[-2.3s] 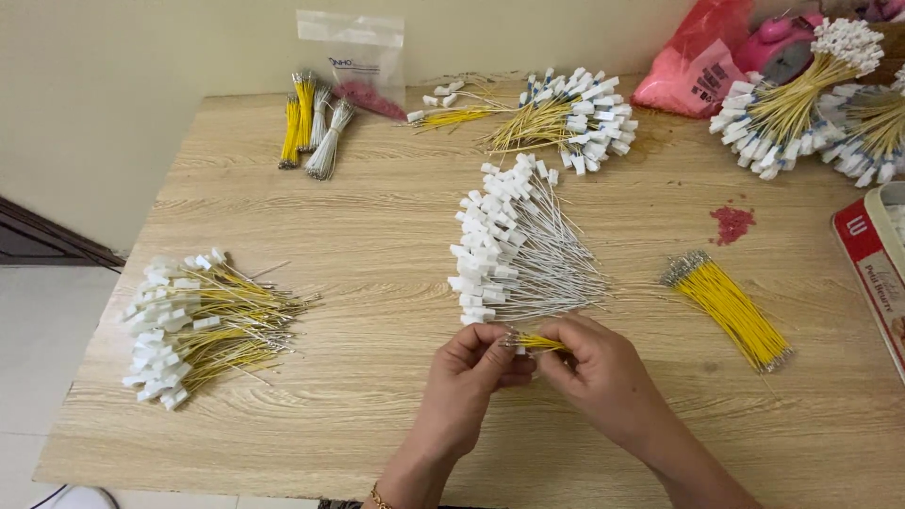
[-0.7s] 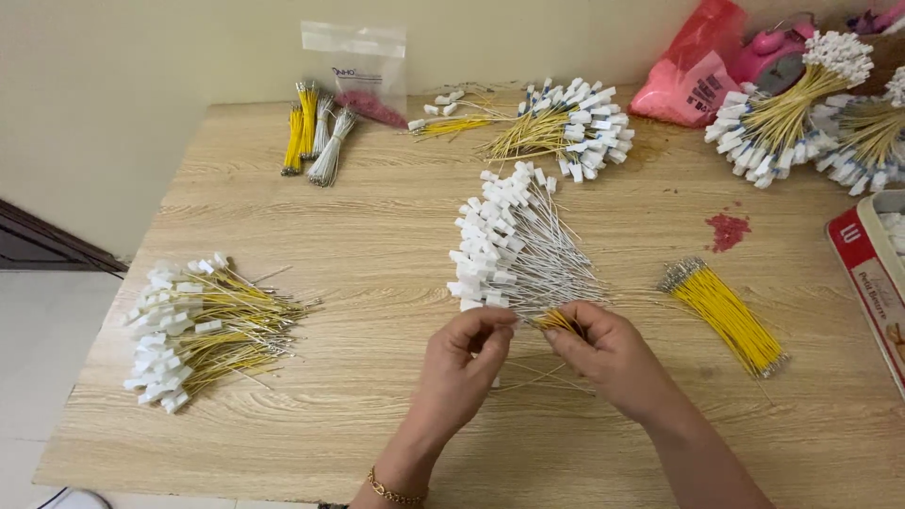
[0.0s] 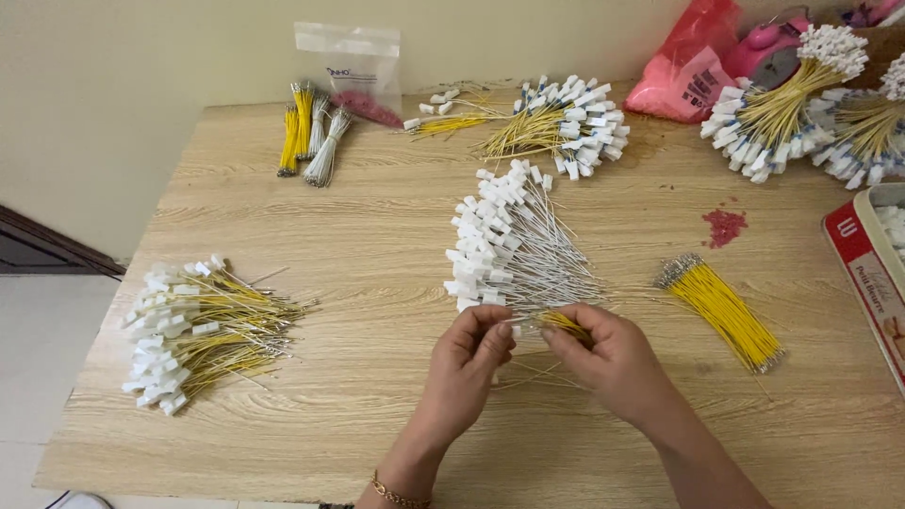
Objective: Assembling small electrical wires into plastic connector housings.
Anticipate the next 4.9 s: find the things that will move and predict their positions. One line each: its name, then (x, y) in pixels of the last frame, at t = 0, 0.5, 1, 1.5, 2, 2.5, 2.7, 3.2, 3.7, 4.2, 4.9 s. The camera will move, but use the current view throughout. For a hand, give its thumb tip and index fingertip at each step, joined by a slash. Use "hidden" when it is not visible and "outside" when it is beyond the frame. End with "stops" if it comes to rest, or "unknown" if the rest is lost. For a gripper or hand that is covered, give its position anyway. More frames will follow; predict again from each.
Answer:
small bunch of yellow wires: (564, 324) (552, 331) (549, 333) (534, 353) (603, 290) (554, 318) (540, 320) (541, 324) (541, 319) (540, 322) (537, 330)
white connector with wire: (515, 329) (516, 337) (522, 343) (505, 356) (482, 361) (478, 368) (478, 368) hidden hidden hidden hidden
white connector with wire: hidden hidden hidden hidden hidden (473, 322) (474, 313) (498, 319) (498, 321) (502, 327) (501, 338)
left hand: (506, 327)/(515, 326) (503, 329)/(514, 332) (509, 337)/(519, 339) (498, 349)/(508, 351) (476, 361)/(474, 355) (473, 330)/(462, 317) (474, 324)/(467, 304) (497, 327)/(500, 321) (499, 326)/(503, 330) (497, 323)/(507, 332) (482, 320)/(502, 329)
right hand: (548, 340)/(540, 331) (540, 341)/(533, 336) (541, 348)/(539, 343) (529, 363)/(526, 359) (589, 304)/(573, 291) (548, 326)/(540, 327) (535, 331)/(525, 333) (527, 338)/(524, 332) (530, 333)/(524, 327) (528, 336)/(521, 326) (529, 342)/(525, 337)

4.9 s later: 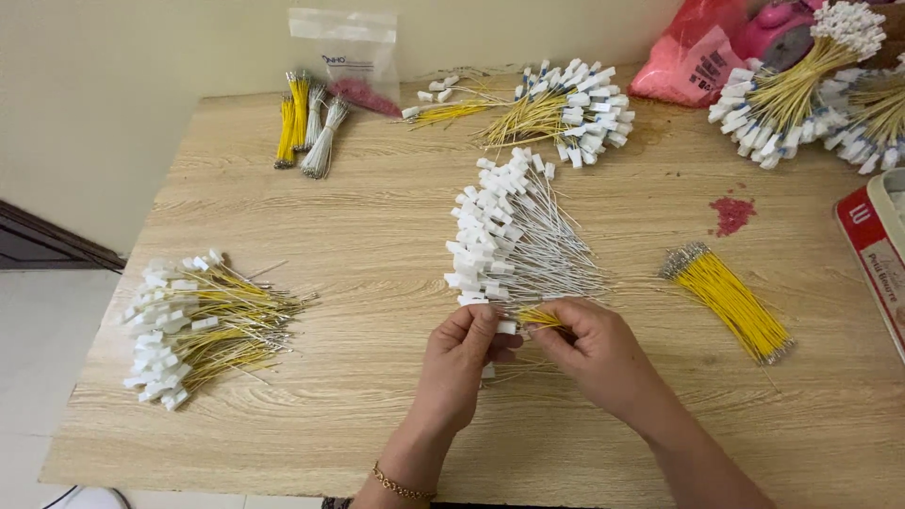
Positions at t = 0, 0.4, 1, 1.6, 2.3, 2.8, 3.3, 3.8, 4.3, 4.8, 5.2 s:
small bunch of yellow wires: (543, 318) (548, 316) (521, 326) (560, 300) (551, 314) (549, 318) (549, 312) (549, 321) (549, 324) (538, 317) (661, 245)
white connector with wire: (506, 327) (503, 323) (502, 339) (485, 363) (485, 363) hidden hidden hidden hidden hidden hidden
white connector with wire: hidden hidden hidden (481, 311) (499, 317) (504, 321) (509, 322) (511, 330) (512, 336) (496, 341) (489, 363)
left hand: (487, 308)/(507, 317) (483, 307)/(503, 314) (486, 325)/(498, 328) (483, 320)/(479, 304) (495, 323)/(498, 314) (500, 320)/(506, 321) (500, 317)/(509, 320) (496, 325)/(508, 322) (499, 331)/(508, 327) (494, 342)/(499, 335) (490, 364)/(488, 355)
right hand: (534, 331)/(531, 325) (533, 329)/(529, 326) (520, 340)/(518, 331) (555, 309)/(551, 311) (532, 326)/(526, 323) (533, 329)/(523, 323) (534, 327)/(530, 319) (539, 337)/(535, 325) (534, 338)/(531, 332) (534, 332)/(522, 329) (658, 258)/(635, 254)

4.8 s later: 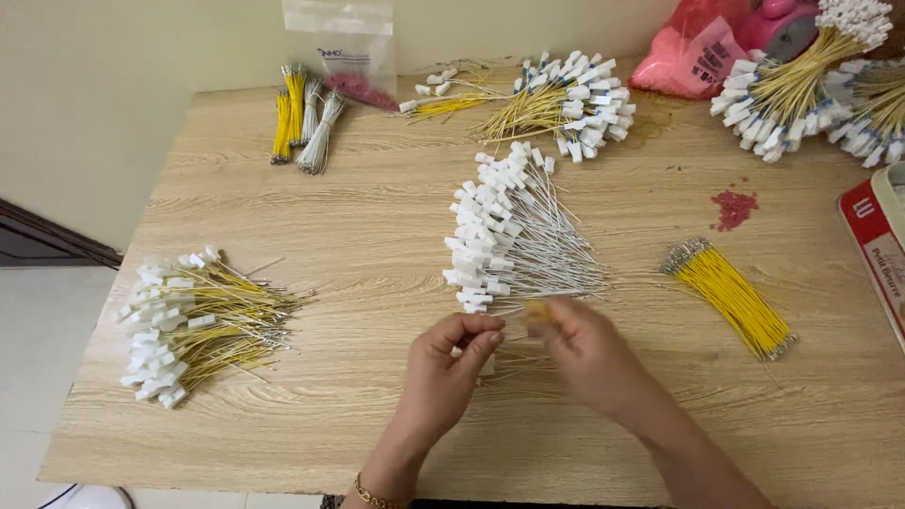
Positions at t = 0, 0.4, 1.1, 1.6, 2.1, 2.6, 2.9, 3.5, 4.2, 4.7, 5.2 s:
small bunch of yellow wires: (539, 312) (661, 240) (580, 315) (570, 319) (519, 342) (521, 311) (534, 306) (499, 331) (575, 288) (529, 295) (530, 293)
white connector with wire: (496, 336) (489, 358) (487, 352) hidden hidden hidden hidden hidden hidden hidden hidden
white connector with wire: hidden hidden (483, 293) (480, 311) (484, 346) (492, 334) (498, 332) (487, 341) (484, 349) hidden hidden
left hand: (495, 338)/(499, 330) (491, 360)/(488, 351) (485, 301)/(480, 287) (479, 313)/(472, 300) (472, 351)/(485, 341) (479, 333)/(494, 328) (485, 330)/(499, 325) (478, 340)/(488, 341) (477, 334)/(472, 330) (476, 311)/(475, 295) (481, 298)/(489, 297)
right hand: (534, 327)/(522, 324) (658, 254)/(635, 249) (572, 327)/(557, 327) (554, 334)/(548, 330) (514, 354)/(518, 345) (515, 330)/(523, 333) (527, 326)/(524, 320) (500, 342)/(502, 334) (566, 304)/(555, 302) (532, 305)/(529, 308) (516, 306)/(514, 300)

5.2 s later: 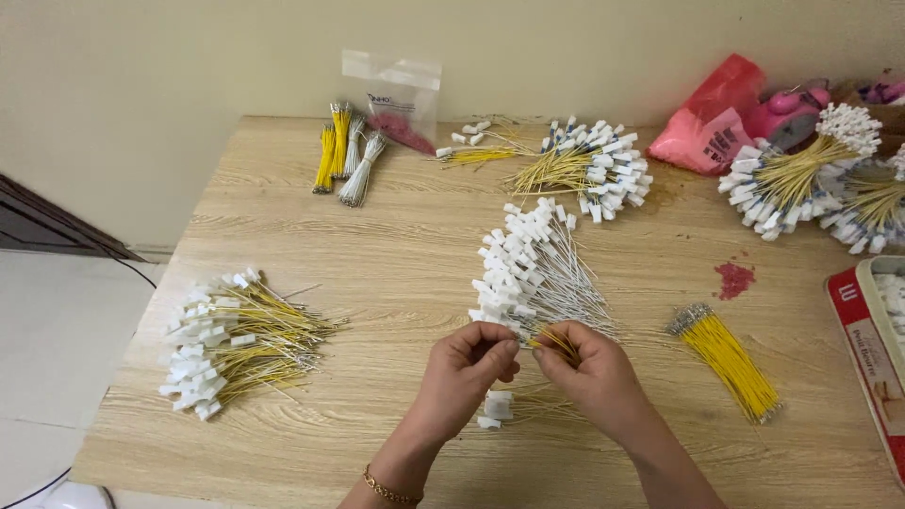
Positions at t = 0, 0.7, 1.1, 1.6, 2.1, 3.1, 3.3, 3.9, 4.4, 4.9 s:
small bunch of yellow wires: (554, 341) (561, 345) (564, 359) (557, 354) (553, 358) (544, 360) (601, 319) (581, 339) (581, 347) (570, 353)
white connector with wire: (516, 342) (513, 342) (503, 346) (506, 355) (517, 362) (505, 380) (505, 382) hidden hidden hidden
white connector with wire: hidden hidden hidden hidden hidden hidden hidden (523, 322) (525, 345) (516, 352)
left hand: (510, 343)/(516, 342) (503, 343)/(511, 340) (506, 353)/(513, 338) (507, 361)/(513, 346) (513, 367)/(518, 352) (509, 382)/(511, 376) (507, 372)/(505, 367) (520, 328)/(520, 317) (516, 343)/(527, 339) (499, 340)/(518, 345)
right hand: (540, 352)/(537, 346) (545, 356)/(540, 346) (553, 375)/(549, 359) (547, 369)/(547, 359) (543, 371)/(546, 366) (543, 373)/(535, 374) (591, 332)/(574, 330) (568, 349)/(567, 348) (560, 359)/(556, 354) (554, 365)/(557, 355)

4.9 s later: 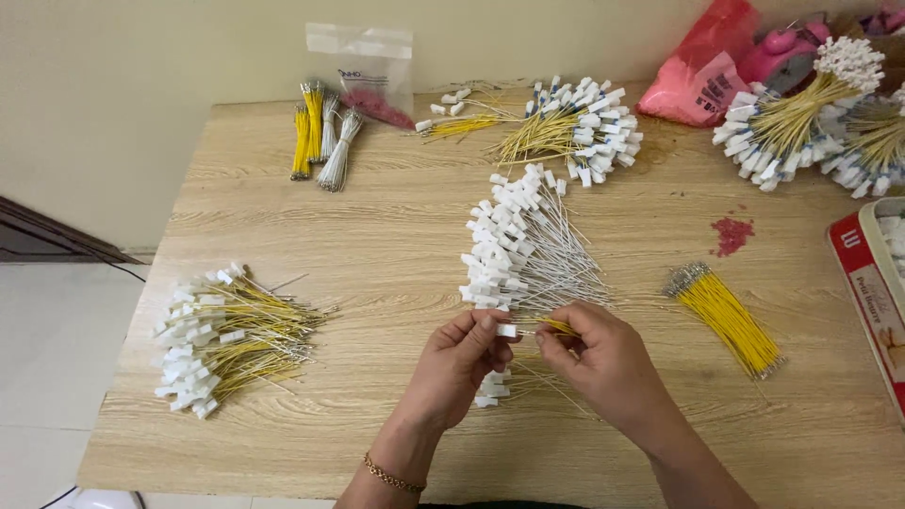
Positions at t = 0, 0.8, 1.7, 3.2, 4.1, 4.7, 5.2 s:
small bunch of yellow wires: (559, 327) (540, 329) (572, 314) (563, 326) (548, 324) (541, 340) (537, 340)
white connector with wire: (506, 329) (512, 339) (500, 348) hidden hidden hidden hidden
white connector with wire: hidden hidden hidden (500, 299) (505, 321) (511, 334) (511, 343)
left hand: (487, 318)/(507, 322) (499, 330)/(510, 333) (501, 311)/(501, 297) (495, 310)/(498, 304) (497, 324)/(508, 312) (497, 330)/(513, 324) (501, 340)/(514, 336)
right hand: (543, 340)/(546, 329) (526, 338)/(526, 337) (556, 321)/(550, 318) (544, 334)/(540, 329) (541, 336)/(538, 319) (540, 348)/(539, 329) (530, 350)/(530, 343)

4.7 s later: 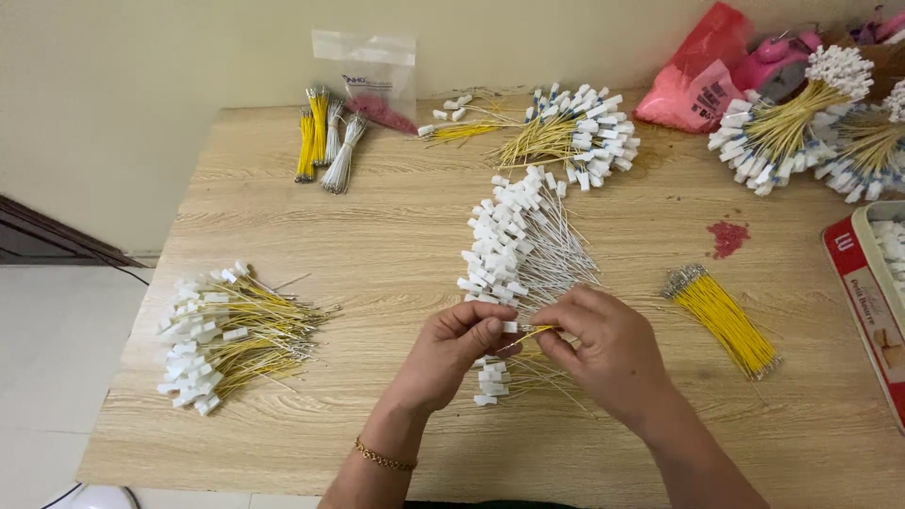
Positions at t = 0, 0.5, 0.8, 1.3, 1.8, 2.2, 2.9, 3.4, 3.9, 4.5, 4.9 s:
small bunch of yellow wires: (539, 331) (535, 331) (527, 351) (533, 337) (536, 326) (534, 326) (546, 322) (555, 325) (552, 328) (549, 323) (532, 331)
white connector with wire: (509, 327) (510, 336) (508, 359) (490, 342) hidden hidden hidden hidden hidden hidden hidden
white connector with wire: hidden hidden (465, 332) (466, 333) (499, 317) (519, 328) (523, 325) (510, 324) (505, 330) (506, 333) (515, 340)
left hand: (496, 322)/(511, 316) (500, 332)/(512, 329) (498, 357)/(509, 353) (461, 339)/(454, 328) (501, 325)/(507, 310) (516, 326)/(521, 327) (518, 326)/(520, 330) (502, 325)/(511, 313) (497, 331)/(504, 321) (500, 334)/(506, 325) (506, 343)/(510, 336)
right hand: (538, 339)/(537, 320) (528, 341)/(528, 334) (521, 360)/(520, 356) (535, 343)/(532, 335) (538, 339)/(533, 334) (537, 341)/(533, 336) (542, 331)/(536, 331) (545, 334)/(544, 337) (540, 337)/(539, 337) (535, 336)/(535, 336) (531, 342)/(539, 343)

